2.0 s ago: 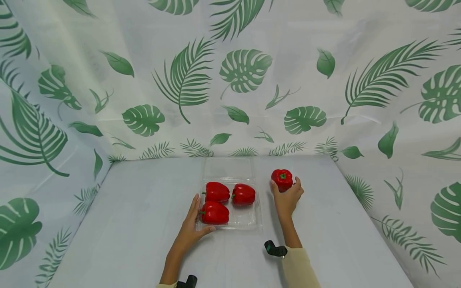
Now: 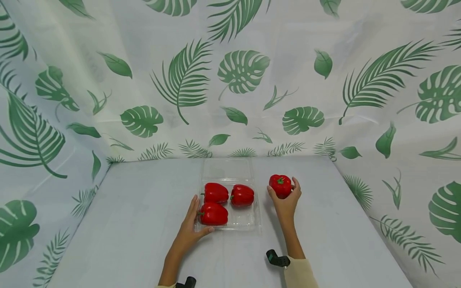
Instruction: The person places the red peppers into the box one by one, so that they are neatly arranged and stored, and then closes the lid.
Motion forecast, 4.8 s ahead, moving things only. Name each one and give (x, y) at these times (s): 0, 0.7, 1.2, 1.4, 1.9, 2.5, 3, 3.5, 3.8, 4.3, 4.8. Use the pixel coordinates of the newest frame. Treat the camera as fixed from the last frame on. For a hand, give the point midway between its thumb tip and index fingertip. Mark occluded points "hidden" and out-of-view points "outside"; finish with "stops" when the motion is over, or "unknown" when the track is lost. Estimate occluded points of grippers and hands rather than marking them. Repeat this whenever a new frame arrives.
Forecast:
red bell pepper: (280, 186) (271, 190) (262, 194) (256, 196) (248, 208) (245, 211) (244, 212) (242, 212) stops
right hand: (288, 182) (276, 183) (267, 191) (263, 194) (251, 207) (249, 211) stops

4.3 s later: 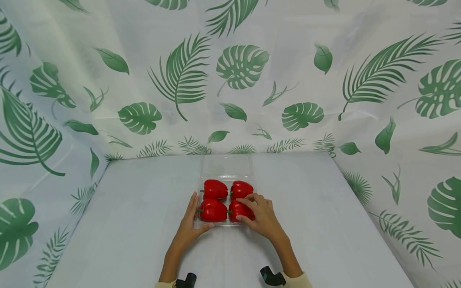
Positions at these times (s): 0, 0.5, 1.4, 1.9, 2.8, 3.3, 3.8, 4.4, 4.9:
hinged lid of clear plastic box: (227, 165) (227, 165) (227, 165) (227, 165) (227, 165) (227, 165) (228, 165) (227, 165) (227, 191)
right hand: (245, 209) (247, 209) (248, 209) (251, 204) (271, 171) (261, 169) (262, 167) (265, 173) (266, 182)

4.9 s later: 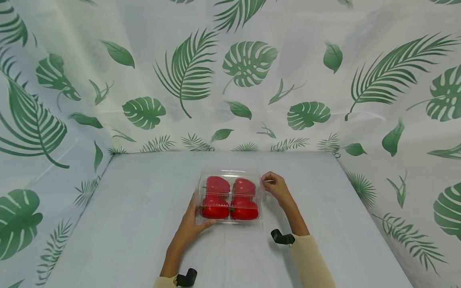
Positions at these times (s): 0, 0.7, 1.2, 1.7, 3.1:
right hand: (270, 181) (270, 185) (272, 195) (272, 213) (269, 221)

